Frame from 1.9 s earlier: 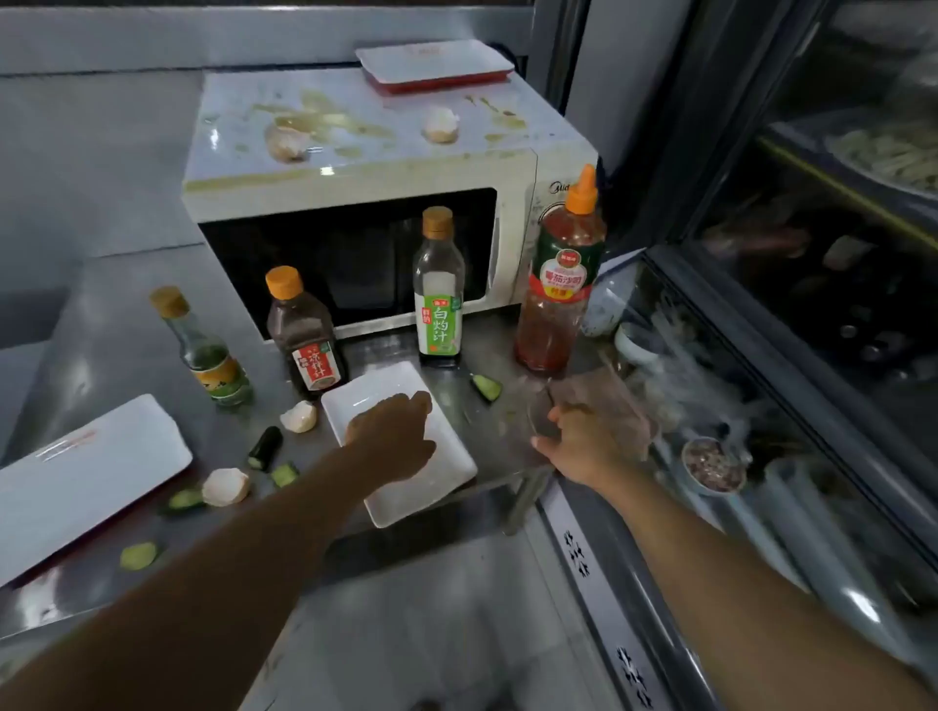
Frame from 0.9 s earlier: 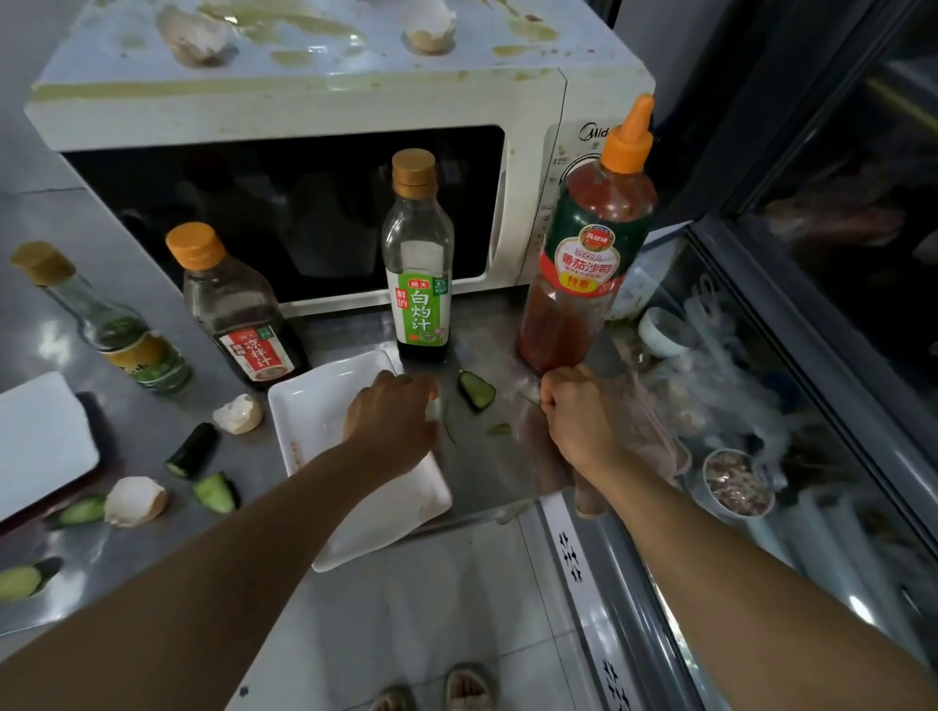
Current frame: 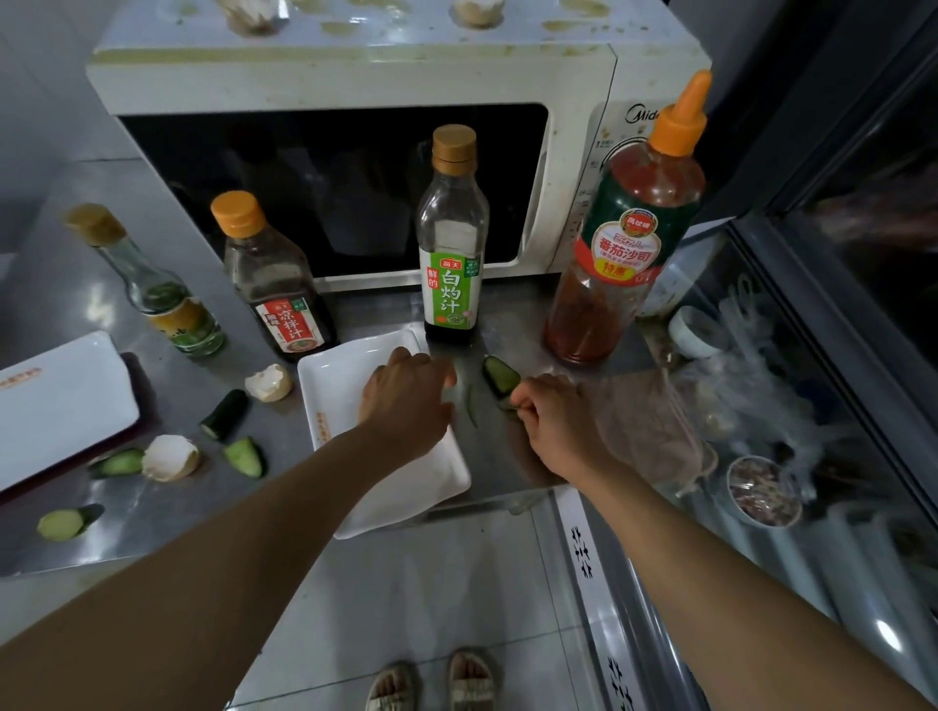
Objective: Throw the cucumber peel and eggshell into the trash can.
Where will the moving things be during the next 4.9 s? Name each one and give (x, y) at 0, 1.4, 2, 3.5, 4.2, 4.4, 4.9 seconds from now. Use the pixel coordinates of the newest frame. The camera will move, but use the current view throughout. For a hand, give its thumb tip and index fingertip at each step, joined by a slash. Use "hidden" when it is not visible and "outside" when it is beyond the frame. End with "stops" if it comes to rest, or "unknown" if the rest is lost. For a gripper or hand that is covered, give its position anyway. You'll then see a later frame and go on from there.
cucumber scrap with peel strips: (500, 375) (500, 375) (496, 375) (491, 366) (381, 369) (348, 377) (322, 379)
left hand: (451, 396)/(452, 369) (390, 406)/(390, 378) (400, 394)/(399, 366) (376, 409)/(376, 378) (225, 474)/(221, 435) (190, 492)/(189, 466) (261, 444)/(218, 410)
right hand: (527, 405)/(516, 403) (478, 403)/(481, 408) (519, 375)/(518, 374) (486, 377)/(501, 356) (378, 380)/(385, 354) (341, 387)/(348, 358) (314, 393)/(319, 360)

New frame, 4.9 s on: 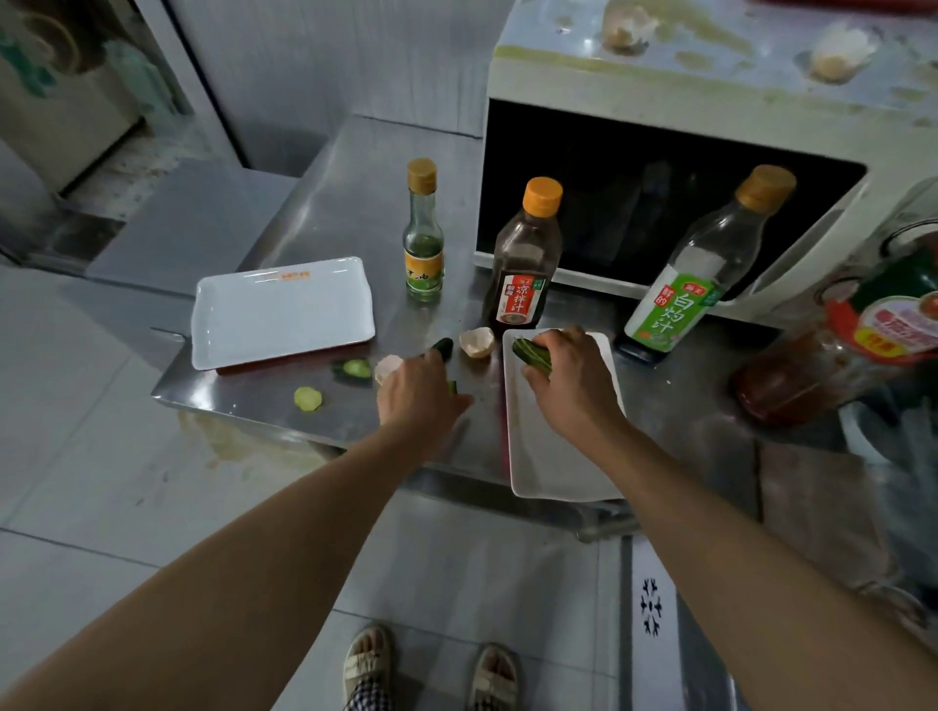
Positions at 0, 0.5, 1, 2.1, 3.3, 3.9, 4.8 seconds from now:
cucumber scrap with peel strips: (532, 353) (529, 358) (533, 352) (538, 349) (529, 347) (498, 330) (398, 335)
dark green cucumber piece: (441, 350) (441, 350) hidden (448, 348) (448, 335) (390, 327) (268, 339)
light green cucumber wedge: (453, 388) (456, 388) (443, 349) (454, 363) (455, 346) (404, 333) (278, 337)
left hand: (468, 390)/(439, 350) (452, 394)/(445, 362) (433, 358)/(427, 340) (457, 362)/(441, 344) (454, 358)/(450, 333) (412, 350)/(402, 317) (294, 352)/(288, 319)
right hand: (528, 363)/(536, 336) (524, 367)/(534, 341) (526, 361)/(537, 338) (529, 356)/(541, 332) (522, 356)/(532, 331) (486, 338)/(500, 310) (384, 346)/(401, 319)

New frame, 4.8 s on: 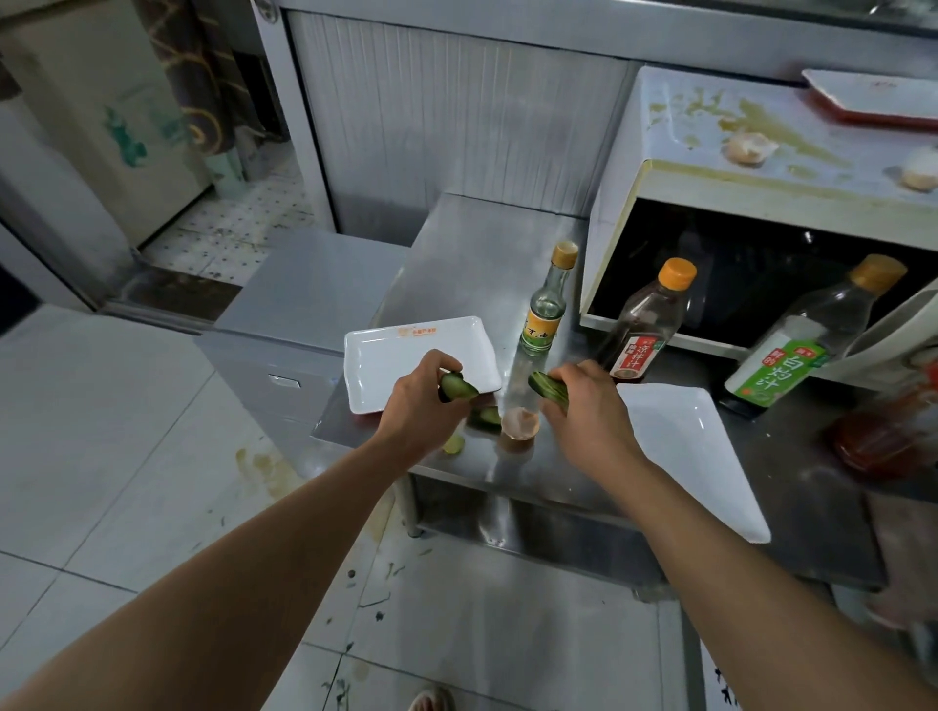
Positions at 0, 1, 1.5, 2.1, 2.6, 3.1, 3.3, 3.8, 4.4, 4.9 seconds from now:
cucumber scrap with peel strips: (547, 387) (542, 398) (651, 396) (863, 539) outside hidden hidden hidden hidden hidden
dark green cucumber piece: (446, 388) (446, 405) (537, 385) (682, 444) outside hidden hidden hidden hidden hidden
light green cucumber wedge: (459, 387) (456, 410) (548, 395) (692, 462) outside hidden hidden hidden hidden hidden
left hand: (464, 400)/(458, 372) (454, 424)/(454, 391) (547, 407)/(551, 374) (682, 475)/(715, 435) outside unknown
right hand: (542, 397)/(552, 373) (532, 406)/(542, 378) (640, 405)/(649, 376) (836, 548)/(878, 517) outside unknown

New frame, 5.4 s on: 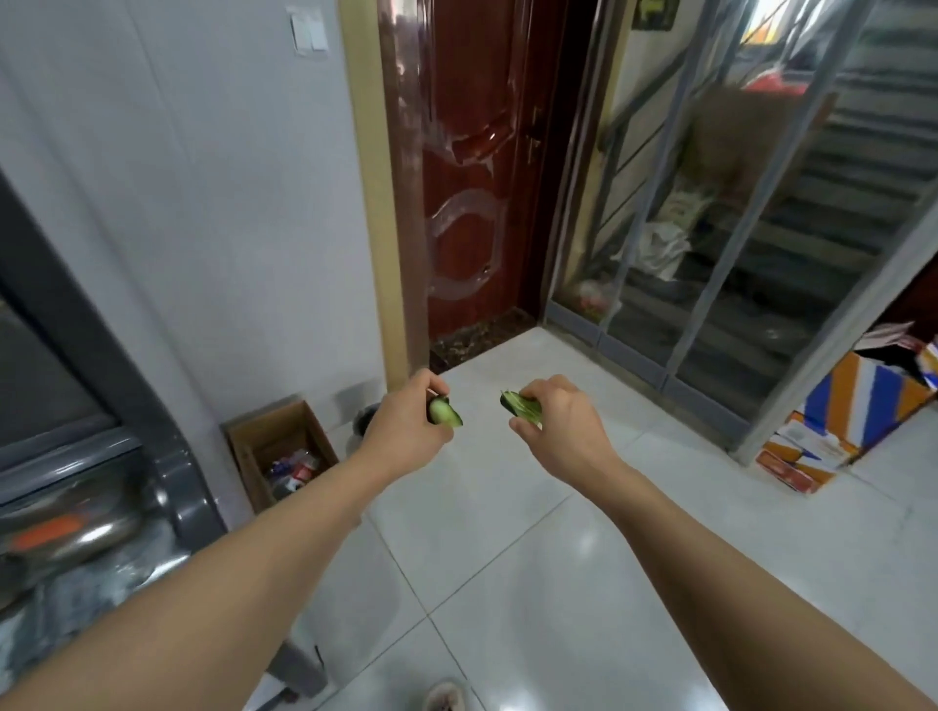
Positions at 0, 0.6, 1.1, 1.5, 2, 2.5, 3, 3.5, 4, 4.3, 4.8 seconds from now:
cucumber scrap with peel strips: (522, 406) (513, 256) (525, 204) (499, 188) (435, 178) (391, 190) (386, 232) (390, 320) (389, 383) (390, 396) (390, 359)
dark green cucumber piece: (434, 406) (451, 277) (469, 238) (449, 233) (391, 226) (366, 248) (379, 293) (388, 370) (383, 423) hidden hidden
light green cucumber wedge: (444, 412) (460, 275) (485, 227) (466, 217) (409, 203) (385, 210) (389, 253) (391, 340) (389, 398) (392, 407) (401, 371)
left hand: (446, 425)/(447, 396) (462, 289)/(459, 271) (478, 245)/(472, 232) (457, 238)/(449, 228) (400, 230)/(390, 221) (376, 247)/(360, 245) (384, 290)/(371, 289) (390, 365)/(380, 369) (386, 420)/(375, 423) (385, 430)/(374, 435) (388, 399)/(377, 404)
right hand: (511, 409)/(522, 392) (504, 278)/(509, 268) (508, 233)/(504, 224) (481, 219)/(475, 211) (420, 213)/(415, 210) (375, 232)/(366, 232) (377, 278)/(366, 280) (386, 354)/(374, 357) (386, 411)/(376, 413) (386, 422)/(375, 424) (392, 387)/(375, 393)

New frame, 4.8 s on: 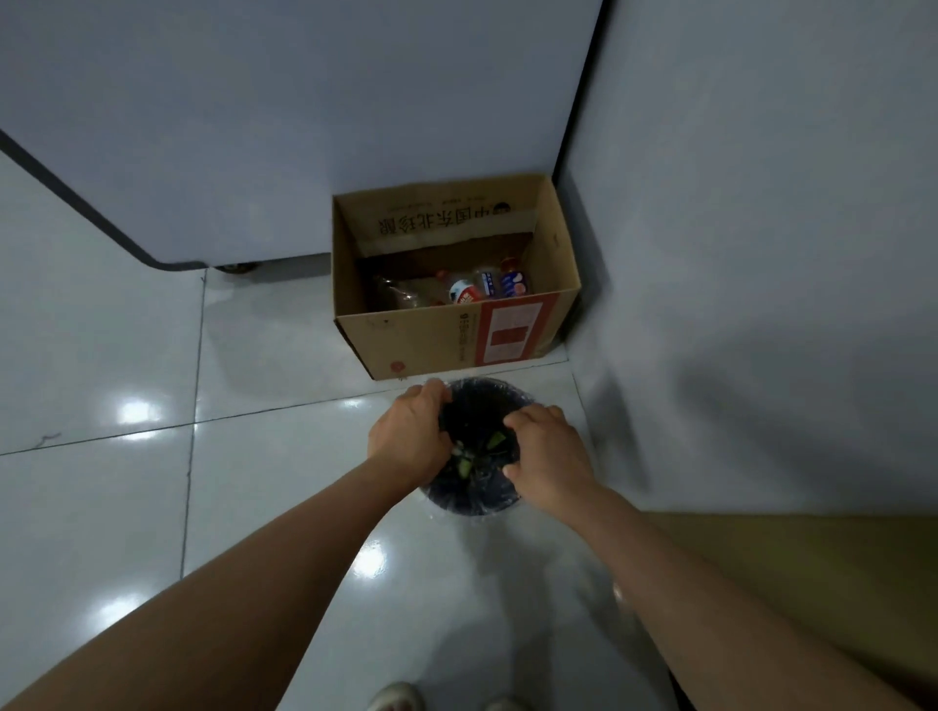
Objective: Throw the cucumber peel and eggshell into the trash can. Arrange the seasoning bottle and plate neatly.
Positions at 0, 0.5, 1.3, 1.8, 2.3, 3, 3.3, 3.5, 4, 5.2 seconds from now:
left hand: (445, 428)/(446, 396) (291, 273)/(306, 162) unknown
right hand: (501, 463)/(504, 411) (490, 331)/(475, 211) unknown

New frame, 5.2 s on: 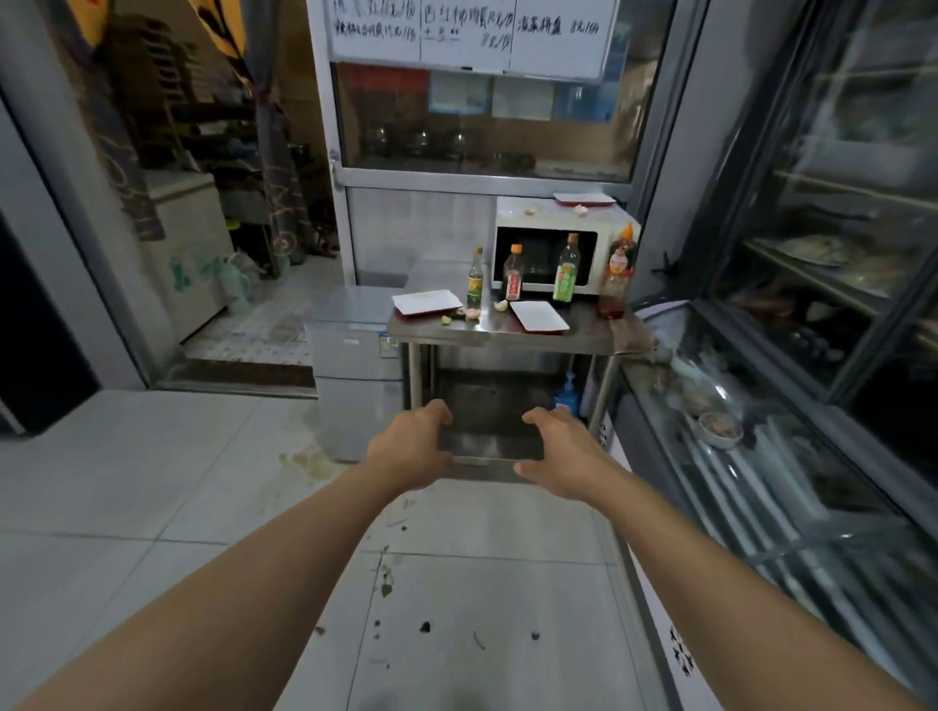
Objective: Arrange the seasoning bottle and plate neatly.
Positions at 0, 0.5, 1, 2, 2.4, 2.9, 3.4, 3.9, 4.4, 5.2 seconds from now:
round cucumber slice: (446, 320) (446, 320) (446, 320) (446, 320) (446, 320) (452, 313) (460, 309) (458, 313) (459, 312) (474, 298)
green cucumber end: hidden (459, 313) (459, 313) (459, 313) (459, 313) (459, 313) hidden hidden hidden (476, 302)
larger eggshell half: (472, 314) (472, 314) (472, 314) (472, 314) (472, 314) (472, 314) (472, 314) (472, 314) (472, 317) (500, 299)
left hand: (452, 455)/(450, 417) (434, 375)/(433, 351) (447, 319)/(443, 307) (444, 314)/(444, 304) (450, 323)/(451, 315) (453, 314)/(455, 313) (463, 311)/(466, 308) (460, 314)/(463, 311) (456, 313)/(460, 311) (473, 301)/(477, 296)
right hand: (514, 463)/(523, 411) (482, 365)/(491, 334) (489, 311)/(494, 294) (474, 305)/(480, 297) (480, 309)/(483, 301) (480, 311)/(484, 303) (480, 312)/(483, 304) (477, 317)/(480, 305) (472, 321)/(470, 309) (498, 302)/(503, 294)

